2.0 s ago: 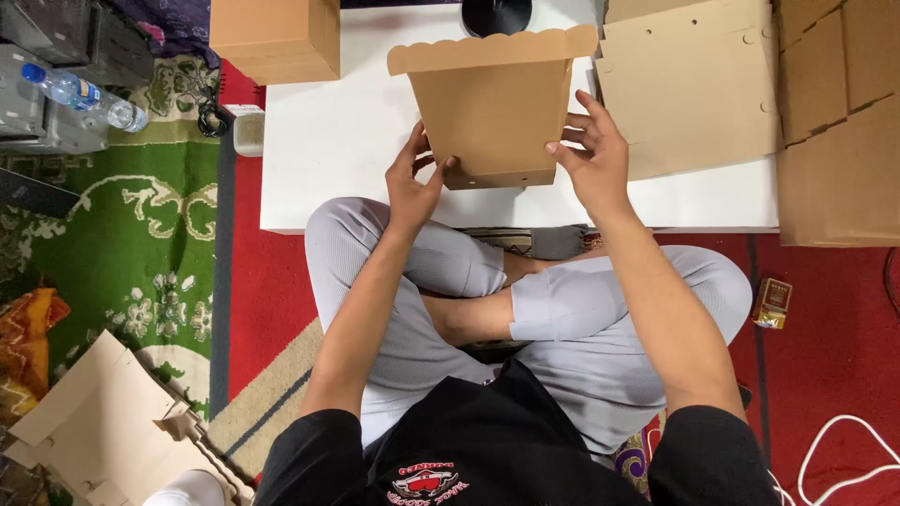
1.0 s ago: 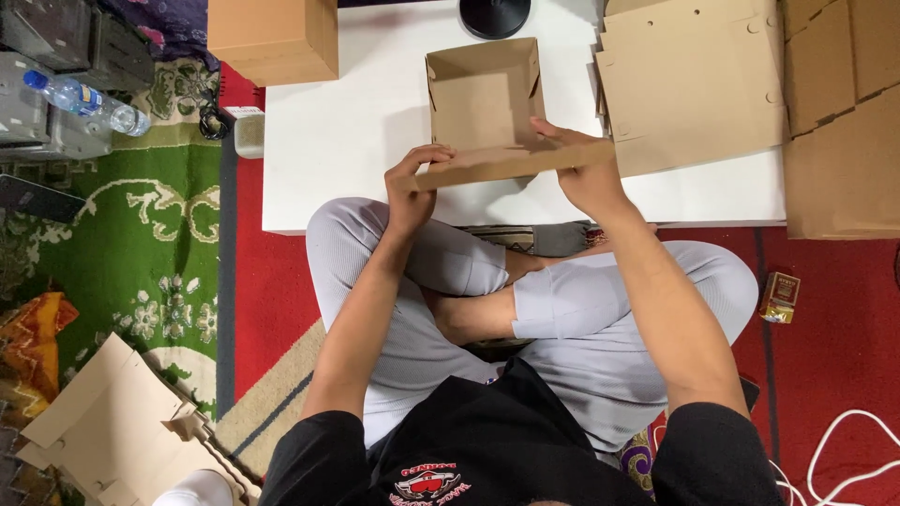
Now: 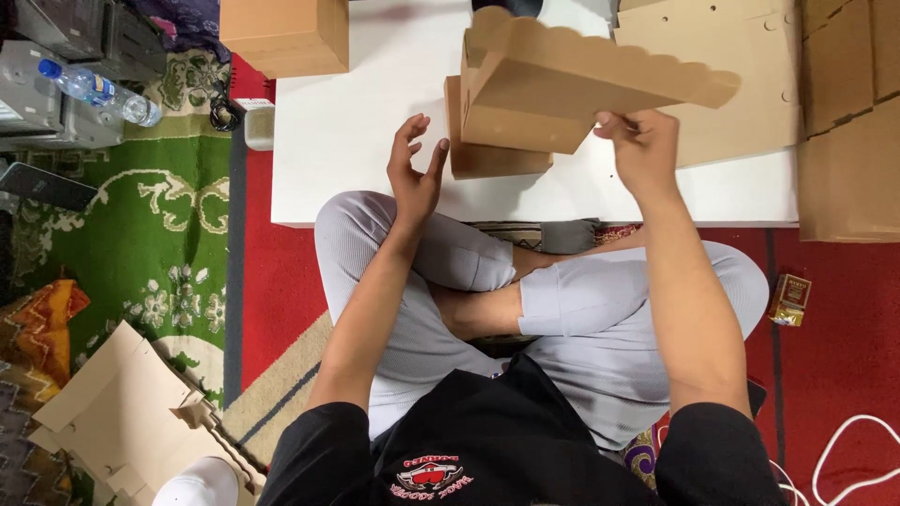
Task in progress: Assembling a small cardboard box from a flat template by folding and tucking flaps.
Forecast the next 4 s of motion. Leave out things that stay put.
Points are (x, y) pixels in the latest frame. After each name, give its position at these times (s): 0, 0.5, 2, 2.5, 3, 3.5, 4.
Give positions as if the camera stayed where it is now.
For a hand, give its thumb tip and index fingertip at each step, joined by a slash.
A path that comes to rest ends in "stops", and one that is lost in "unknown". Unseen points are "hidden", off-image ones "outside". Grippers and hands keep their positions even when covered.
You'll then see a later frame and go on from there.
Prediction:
open cardboard box with scalloped lid: (555, 87) (627, 69) (548, 85) (503, 109) (491, 105) (489, 110) (502, 122)
closed brown cardboard box: (495, 152) (504, 131) (265, 7) outside outside outside outside
left hand: (444, 141)/(422, 117) (473, 152)/(469, 152) (231, 4)/outside unknown
right hand: (602, 115)/(599, 117) (662, 83)/(653, 92) (598, 89)/(591, 95) (562, 122)/(542, 113) (547, 113)/(535, 115) (547, 118)/(535, 117) (557, 126)/(552, 117)

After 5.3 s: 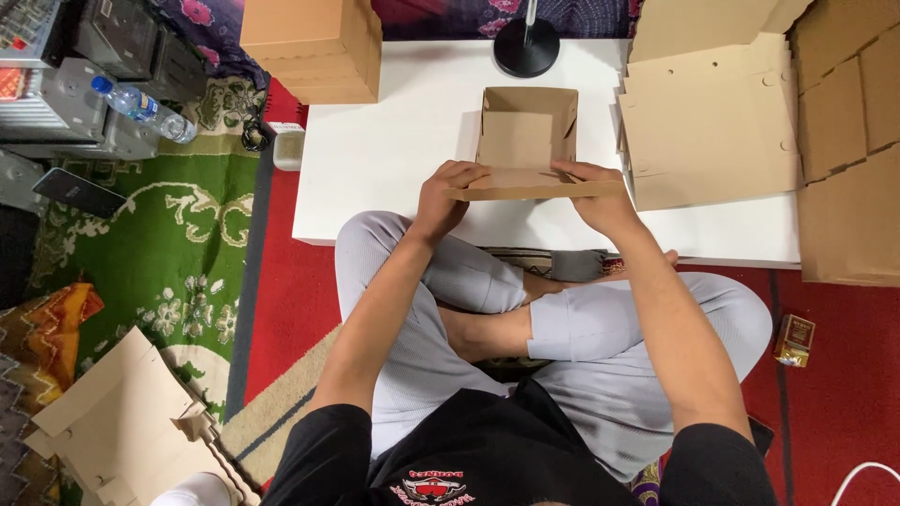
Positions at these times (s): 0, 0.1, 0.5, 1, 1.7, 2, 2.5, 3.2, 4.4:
left hand: (475, 184)/(491, 176) (477, 182)/(490, 173) (479, 185)/(488, 170) (481, 180)/(489, 169) (477, 174)/(480, 166) (479, 174)/(480, 162) (472, 168)/(470, 169) (469, 170)/(468, 171) (472, 174)/(475, 175)
right hand: (568, 185)/(551, 168) (567, 186)/(548, 170) (564, 188)/(548, 172) (567, 183)/(558, 167) (572, 173)/(570, 166) (571, 175)/(569, 168) (569, 168)/(571, 162) (572, 165)/(573, 159) (580, 166)/(605, 128)

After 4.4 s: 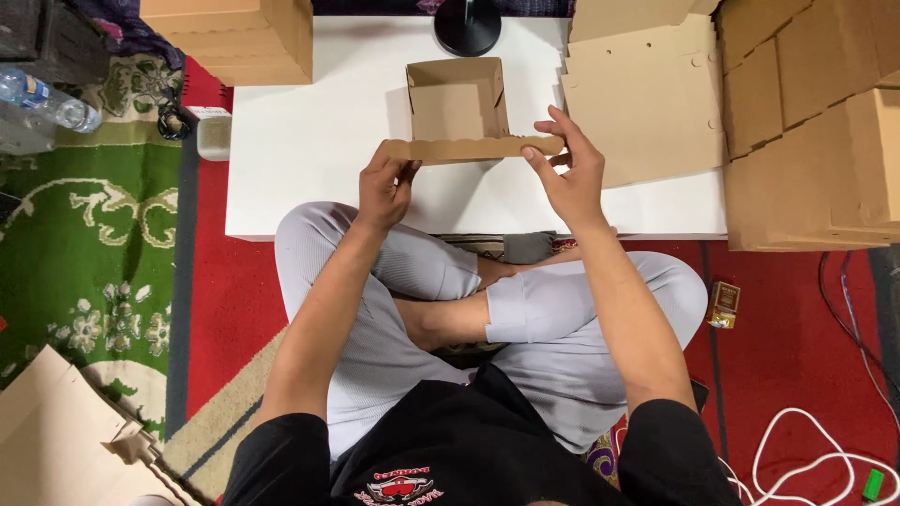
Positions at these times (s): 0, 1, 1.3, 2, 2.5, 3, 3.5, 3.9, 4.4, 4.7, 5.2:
left hand: (417, 160)/(420, 161) (398, 154)/(386, 144) (384, 150)/(390, 142) (410, 159)/(406, 151) (412, 162)/(415, 166) (414, 170)/(420, 175) (409, 165)/(419, 170) (412, 165)/(421, 171) (412, 164)/(415, 169) (414, 166)/(417, 169) (421, 168)/(422, 165)
right hand: (526, 149)/(548, 110) (549, 139)/(549, 128) (548, 139)/(547, 128) (544, 140)/(546, 121) (543, 144)/(544, 120) (518, 162)/(547, 110) (515, 166)/(529, 139) (519, 156)/(529, 149) (523, 160)/(524, 169) (520, 156)/(531, 150) (520, 158)/(518, 156)

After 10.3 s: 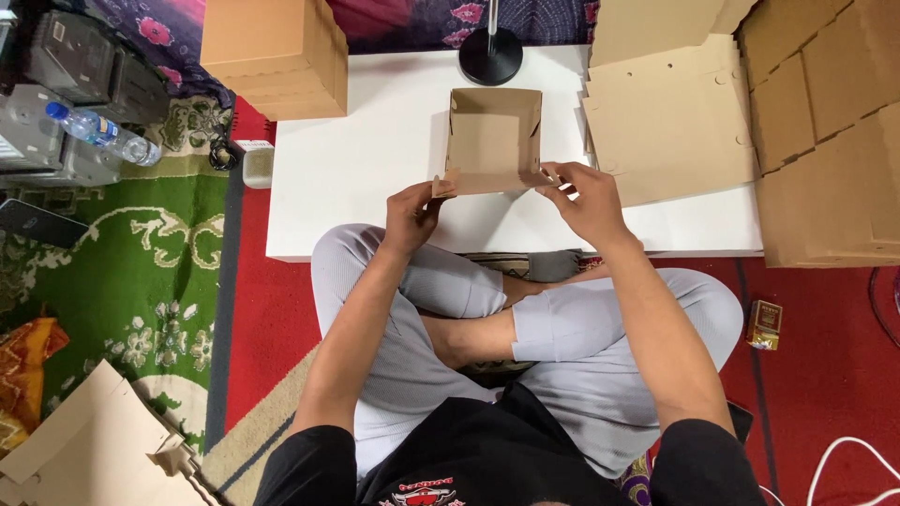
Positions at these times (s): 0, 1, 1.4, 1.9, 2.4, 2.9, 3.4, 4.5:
open cardboard box with scalloped lid: (492, 143) (492, 168) (490, 164) (498, 159) (490, 170) (491, 169) (491, 152) (486, 191)
left hand: (447, 193)/(455, 187) (449, 190)/(454, 184) (449, 184)/(446, 172) (449, 186)/(451, 180) (445, 191)/(453, 184) (445, 192)/(456, 187) (445, 192)/(452, 179) (444, 188)/(447, 188)
right hand: (542, 186)/(540, 175) (543, 180)/(549, 184) (533, 181)/(543, 192) (528, 199)/(535, 194) (529, 190)/(533, 185) (533, 190)/(535, 193) (531, 190)/(534, 191) (543, 183)/(536, 179)

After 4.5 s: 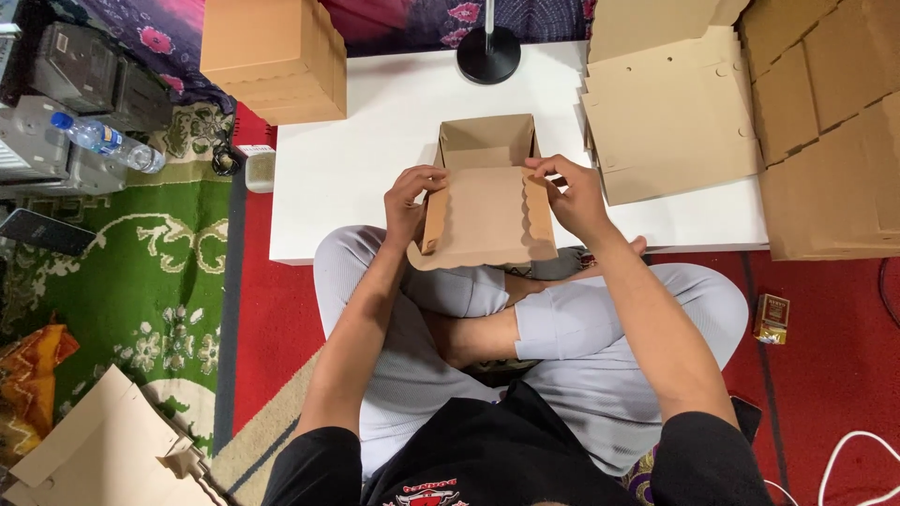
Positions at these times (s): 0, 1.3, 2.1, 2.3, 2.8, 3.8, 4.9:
open cardboard box with scalloped lid: (485, 190) (485, 165) (491, 183) (494, 185) (492, 196) (483, 201) (480, 202)
left hand: (443, 188)/(446, 187) (452, 190)/(450, 183) (438, 196)/(443, 186) (417, 178)/(428, 180) (519, 167)/(543, 163) (530, 177)/(538, 187) (526, 185)/(534, 186)
right hand: (542, 180)/(534, 177) (532, 185)/(533, 165) (555, 177)/(566, 169) (563, 170)/(566, 169) (555, 176)/(553, 174) (552, 184)/(546, 187) (553, 181)/(545, 185)

